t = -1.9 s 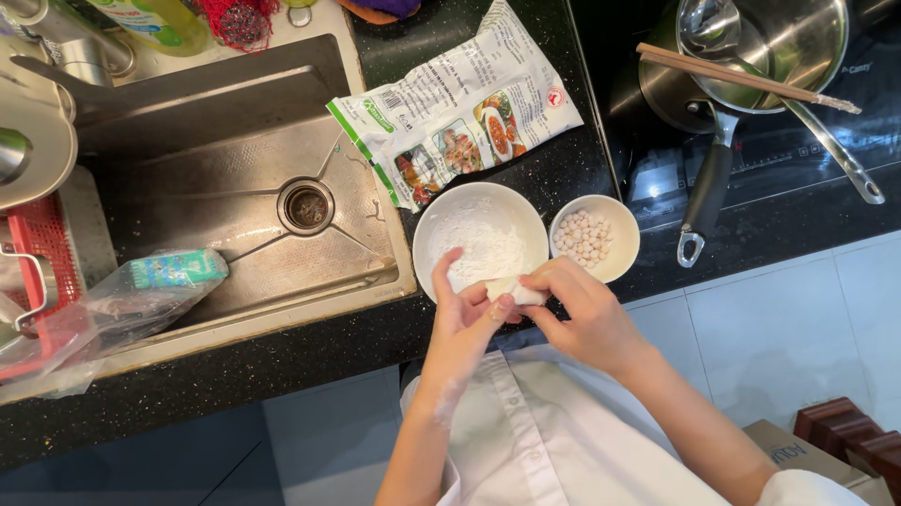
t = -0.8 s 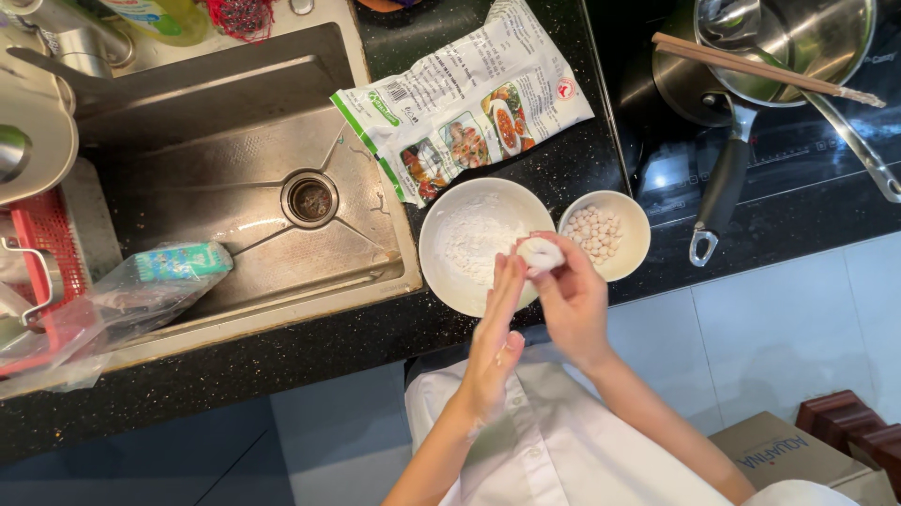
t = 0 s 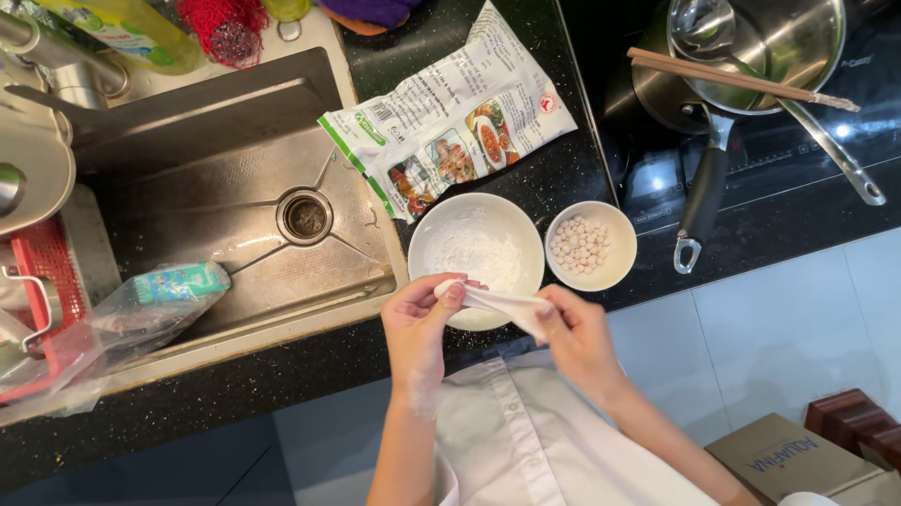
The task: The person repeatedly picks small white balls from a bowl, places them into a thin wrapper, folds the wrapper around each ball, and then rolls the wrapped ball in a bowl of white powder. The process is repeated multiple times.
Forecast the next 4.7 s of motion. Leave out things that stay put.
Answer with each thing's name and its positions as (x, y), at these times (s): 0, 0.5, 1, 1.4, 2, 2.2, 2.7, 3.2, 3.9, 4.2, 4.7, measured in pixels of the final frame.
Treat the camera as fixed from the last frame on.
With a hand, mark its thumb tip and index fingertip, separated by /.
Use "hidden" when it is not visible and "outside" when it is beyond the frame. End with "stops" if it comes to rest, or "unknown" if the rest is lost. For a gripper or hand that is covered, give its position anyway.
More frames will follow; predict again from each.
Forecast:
white dough lump: (507, 305) (531, 273) (484, 329) (481, 268) (486, 296) (481, 265) (476, 272) (478, 289) (425, 317) (457, 322) (542, 282)
small white dough ball: hidden hidden hidden hidden hidden hidden hidden hidden (537, 351) (587, 342) (619, 295)
left hand: (458, 290)/(463, 279) (506, 334)/(532, 290) (416, 324)/(479, 342) (443, 307)/(489, 270) (495, 334)/(476, 330) (495, 301)/(506, 273) (487, 288)/(496, 269) (509, 313)/(495, 284) (464, 340)/(450, 316) (491, 347)/(475, 325) (550, 302)/(554, 278)
right hand: (536, 304)/(524, 314) (527, 267)/(529, 253) (527, 297)/(520, 281) (514, 310)/(510, 295) (512, 283)/(509, 266) (496, 287)/(507, 273) (517, 292)/(522, 288) (527, 314)/(532, 300) (547, 352)/(542, 345) (606, 341)/(596, 338) (631, 294)/(630, 292)

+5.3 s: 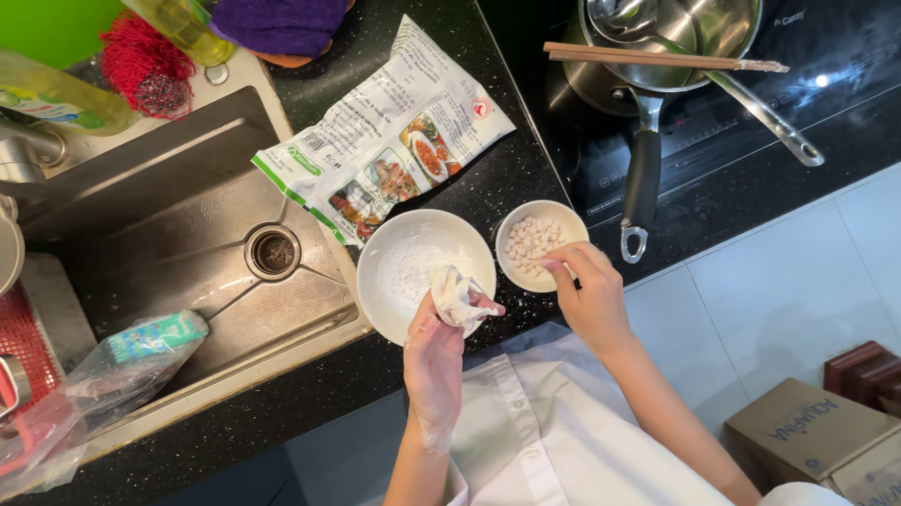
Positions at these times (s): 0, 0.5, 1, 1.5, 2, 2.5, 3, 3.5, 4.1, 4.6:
white dough lump: (456, 298) (417, 351) (440, 371) (445, 331) (466, 303) (466, 294) (453, 305) (420, 353) (471, 388) (511, 331)
small white dough ball: hidden hidden hidden (557, 318) (557, 279) (552, 273) (541, 283) (543, 326) (546, 276) hidden
left hand: (428, 317)/(468, 289) (396, 378)/(438, 345) (467, 398)/(460, 363) (472, 352)/(467, 329) (495, 320)/(489, 298) (495, 310)/(487, 288) (481, 322)/(473, 297) (448, 374)/(444, 348) (432, 412)/(488, 377) (508, 333)/(528, 335)
right hand: (543, 263)/(550, 259) (515, 275)/(524, 256) (475, 383)/(480, 379) (563, 311)/(557, 306) (563, 276)/(566, 273) (558, 266)/(554, 264) (553, 282)/(539, 279) (547, 323)/(534, 329) (546, 279)/(550, 276) (534, 355)/(535, 328)

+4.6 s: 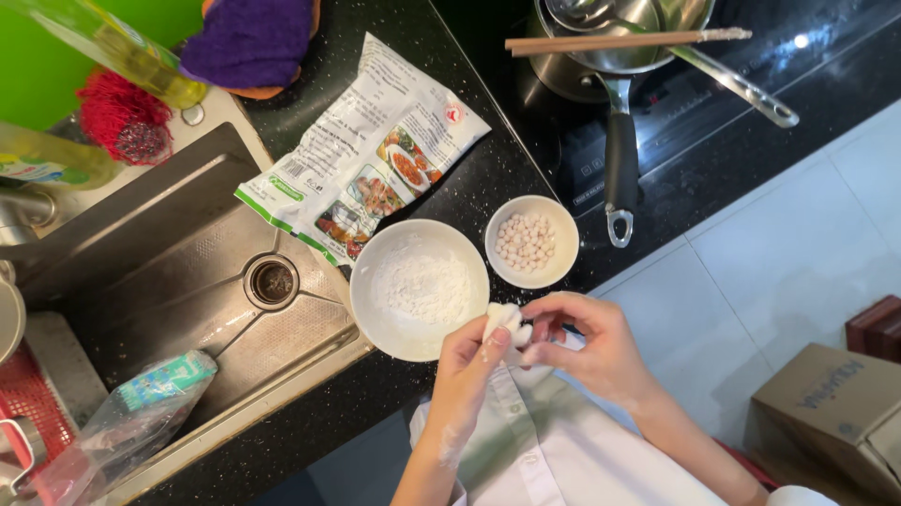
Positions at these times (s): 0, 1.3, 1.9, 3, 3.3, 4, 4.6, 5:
white dough lump: (507, 326) (475, 377) (496, 342) (478, 308) (467, 343) (452, 408) (467, 405) (489, 392)
left hand: (502, 329)/(524, 328) (484, 380)/(498, 375) (504, 343)/(518, 338) (460, 296)/(493, 307) (437, 326)/(475, 343) (424, 389)/(455, 415) (445, 388)/(474, 415) (468, 373)/(498, 401)
right hand: (533, 347)/(531, 320) (530, 375)/(514, 369) (549, 339)/(540, 327) (525, 265)/(533, 240) (508, 373)/(497, 332) (499, 409)/(504, 406) (520, 395)/(513, 385) (537, 382)/(539, 369)

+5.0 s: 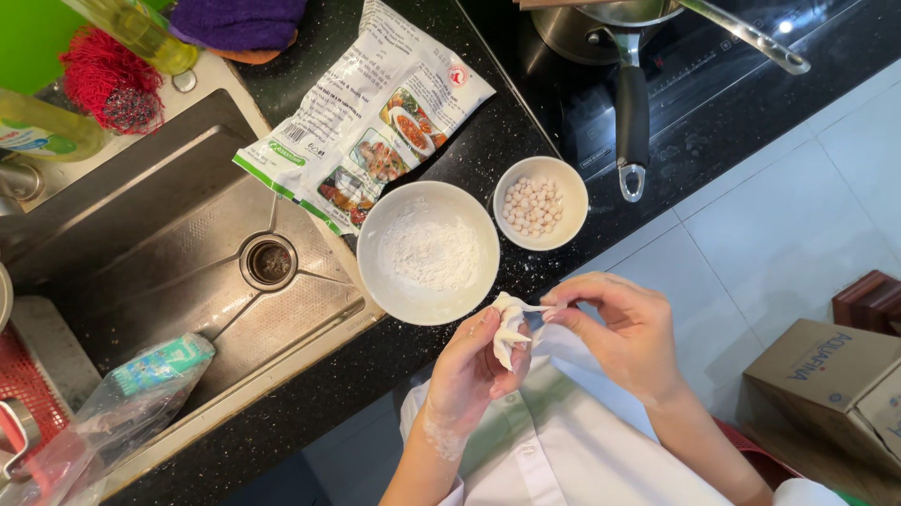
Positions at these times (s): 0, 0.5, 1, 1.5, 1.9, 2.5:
white dough lump: (508, 327) (508, 287) (501, 267) (498, 257) (502, 284) (484, 352)
small white dough ball: hidden (561, 254) (550, 216) (548, 208) hidden hidden
left hand: (487, 308)/(519, 335) (482, 269)/(517, 289) (474, 252)/(508, 267) (471, 242)/(504, 257) (477, 269)/(512, 290) (479, 353)/(488, 369)
right hand: (558, 317)/(559, 303) (576, 266)/(571, 256) (562, 225)/(554, 217) (551, 209)/(552, 203) (535, 216)/(543, 179) (522, 346)/(515, 326)

